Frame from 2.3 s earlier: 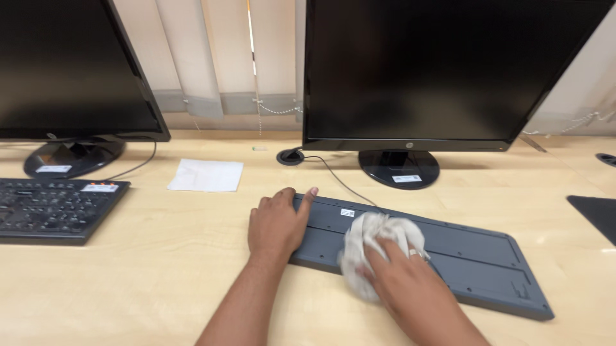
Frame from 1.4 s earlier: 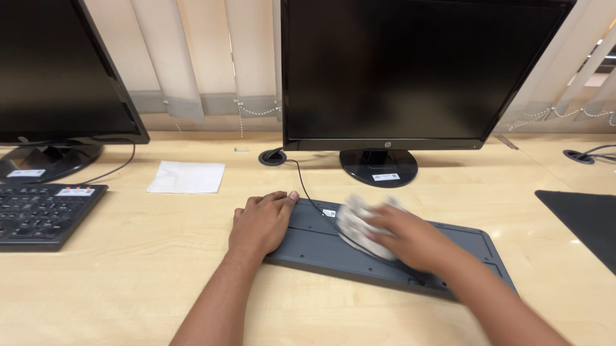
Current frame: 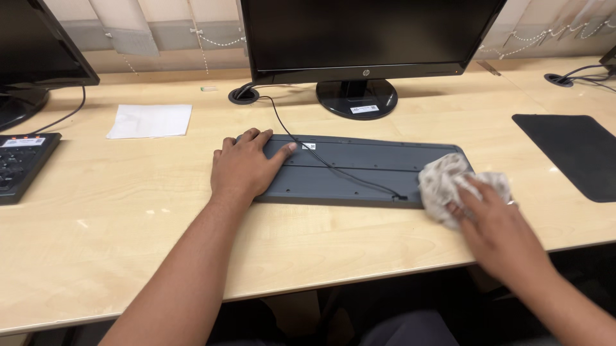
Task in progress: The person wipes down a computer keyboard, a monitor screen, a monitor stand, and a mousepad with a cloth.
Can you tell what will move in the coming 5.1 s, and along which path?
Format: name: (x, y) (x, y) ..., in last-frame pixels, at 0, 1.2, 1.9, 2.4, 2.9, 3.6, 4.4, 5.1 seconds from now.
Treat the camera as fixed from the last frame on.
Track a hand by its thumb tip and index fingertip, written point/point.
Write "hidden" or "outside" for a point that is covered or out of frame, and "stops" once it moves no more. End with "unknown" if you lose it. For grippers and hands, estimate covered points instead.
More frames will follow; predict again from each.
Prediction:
black wired keyboard: (351, 173) (353, 158) (354, 162) (356, 157) (364, 167) (361, 154) (367, 151) (362, 158)
white cleaning cloth: (457, 188) (389, 153) (413, 167) (426, 128) (447, 164) (438, 136) (441, 136) (431, 130)
left hand: (295, 149)/(268, 133) (297, 207)/(278, 141) (296, 211)/(278, 146) (307, 204)/(284, 145) (310, 207)/(288, 144) (312, 204)/(287, 140) (314, 207)/(293, 137) (307, 202)/(289, 136)
right hand: (452, 213)/(454, 187) (383, 155)/(386, 142) (412, 181)/(414, 168) (429, 140)/(426, 129) (445, 174)/(450, 159) (439, 142)/(442, 126) (440, 145)/(445, 129) (429, 134)/(433, 121)

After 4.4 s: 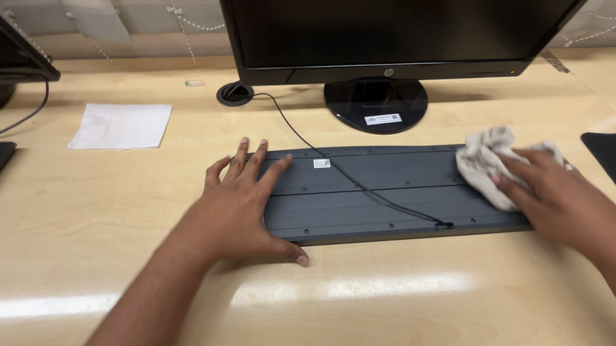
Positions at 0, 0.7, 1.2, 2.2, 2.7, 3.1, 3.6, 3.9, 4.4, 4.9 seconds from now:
black wired keyboard: (390, 192) (382, 203) (377, 206) (383, 202) (378, 200) (377, 207) (377, 207) (378, 206) (400, 212) (405, 214)
white cleaning cloth: (496, 166) (485, 160) (430, 182) (506, 172) (430, 156) (491, 184) (411, 156) (484, 213) (273, 185) (296, 187)
left hand: (306, 272)/(286, 160) (296, 269)/(279, 161) (292, 274)/(282, 167) (297, 273)/(282, 167) (292, 270)/(280, 170) (291, 275)/(280, 171) (296, 275)/(282, 172) (293, 280)/(280, 174) (266, 289)/(244, 136) (261, 290)/(250, 145)
right hand: (495, 180)/(501, 155) (484, 169)/(488, 146) (440, 195)/(436, 165) (511, 189)/(513, 167) (436, 170)/(435, 143) (493, 210)/(495, 182) (421, 169)/(415, 144) (502, 228)/(496, 202) (269, 193)/(270, 161) (306, 202)/(305, 171)

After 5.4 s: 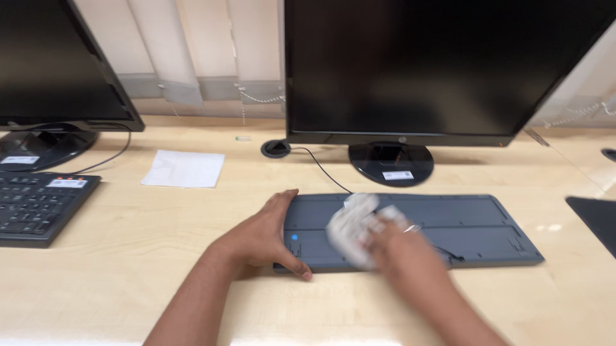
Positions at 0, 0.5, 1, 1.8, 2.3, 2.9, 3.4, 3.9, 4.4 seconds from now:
black wired keyboard: (404, 231) (399, 228) (401, 226) (399, 256) (397, 257) (397, 259) (395, 257) (389, 258) (394, 247)
white cleaning cloth: (361, 229) (324, 240) (544, 258) (515, 225) (327, 226) (443, 256) (280, 226) (430, 215) (510, 255)
left hand: (306, 280)/(291, 189) (304, 282)/(288, 195) (301, 274)/(298, 199) (289, 222)/(283, 232) (275, 297)/(261, 213) (275, 306)/(256, 215) (263, 306)/(261, 215) (269, 304)/(263, 213) (277, 293)/(263, 201)
right hand: (363, 247)/(362, 230) (331, 264)/(333, 242) (545, 272)/(539, 218) (516, 233)/(522, 221) (315, 230)/(331, 208) (444, 277)/(441, 242) (272, 254)/(269, 215) (435, 215)/(433, 201) (508, 267)/(519, 251)

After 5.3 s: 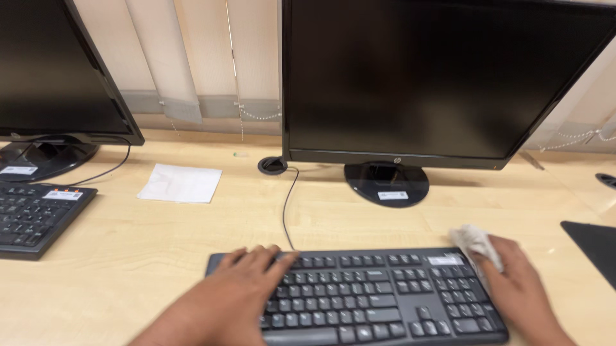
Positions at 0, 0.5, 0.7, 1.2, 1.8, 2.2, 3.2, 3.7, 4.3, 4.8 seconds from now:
black wired keyboard: (354, 296) (130, 259) (130, 254) (128, 253) (126, 243) (126, 245) (120, 245) (122, 250) (151, 238) (151, 238)
white cleaning cloth: (475, 248) (423, 223) (315, 233) (431, 214) (479, 235) (368, 232) (337, 304) (401, 237) (481, 223) (415, 179)
left hand: outside/(291, 248) (43, 340)/(83, 230) (64, 329)/(111, 216) (280, 206)/(264, 199) (288, 243)/(273, 189) (275, 230)/(267, 193) (269, 218)/(256, 198) (265, 218)/(251, 200) (283, 223)/(273, 198) (365, 210)/(336, 169)
right hand: (479, 254)/(483, 237) (425, 229)/(432, 211) (320, 254)/(315, 227) (424, 217)/(430, 207) (478, 250)/(480, 230) (373, 251)/(373, 232) (353, 332)/(339, 291) (407, 255)/(408, 230) (476, 229)/(484, 216) (422, 181)/(424, 175)

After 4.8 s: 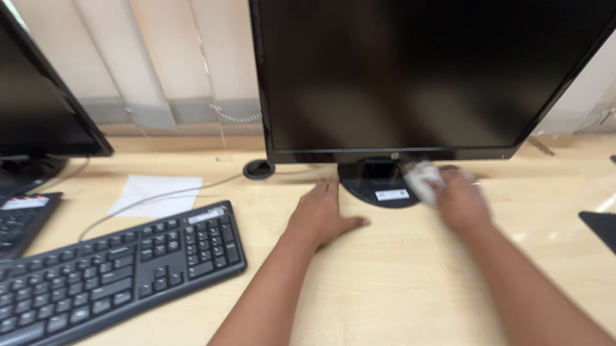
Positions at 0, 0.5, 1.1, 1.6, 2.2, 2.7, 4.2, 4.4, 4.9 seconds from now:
white cleaning cloth: (425, 181) (374, 186) (364, 185) (364, 184) (360, 187) (339, 185) (465, 185) (438, 181) (429, 182)
left hand: (370, 225)/(333, 175) (376, 215)/(348, 167) (364, 206)/(342, 170) (368, 208)/(337, 169) (362, 209)/(336, 175) (358, 202)/(330, 181) (376, 213)/(335, 171) (383, 219)/(347, 171) (370, 222)/(348, 178)
right hand: (434, 183)/(436, 176) (386, 195)/(381, 167) (370, 196)/(368, 176) (374, 196)/(373, 177) (367, 196)/(368, 176) (338, 174)/(345, 183) (467, 195)/(472, 182) (443, 177)/(439, 177) (417, 182)/(425, 193)

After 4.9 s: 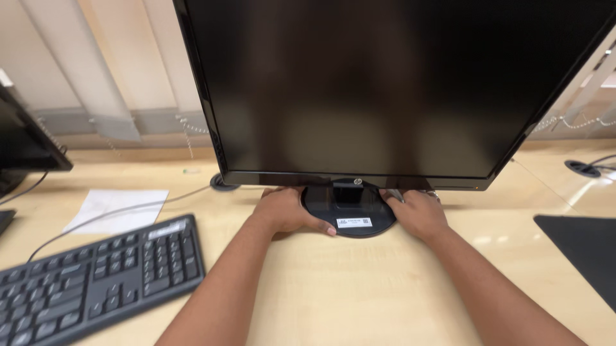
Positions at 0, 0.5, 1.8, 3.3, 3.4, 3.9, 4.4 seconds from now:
white cleaning cloth: (399, 196) (466, 259) (277, 181) outside (195, 4) (249, 61) (283, 158)
black HP monitor with round stand: (371, 85) (375, 103) (361, 82) (362, 83) (358, 82) (363, 83) (373, 84)
left hand: (333, 242)/(316, 192) (308, 185)/(309, 168) outside/(193, 40) (103, 8)/(194, 2) (98, 9)/outside (114, 8)/(208, 18) (147, 12)/(187, 6)
right hand: (387, 197)/(396, 207) (461, 264)/(460, 233) (295, 181)/(260, 167) (225, 21)/outside (221, 32)/outside (267, 77)/(237, 38) (306, 161)/(279, 145)

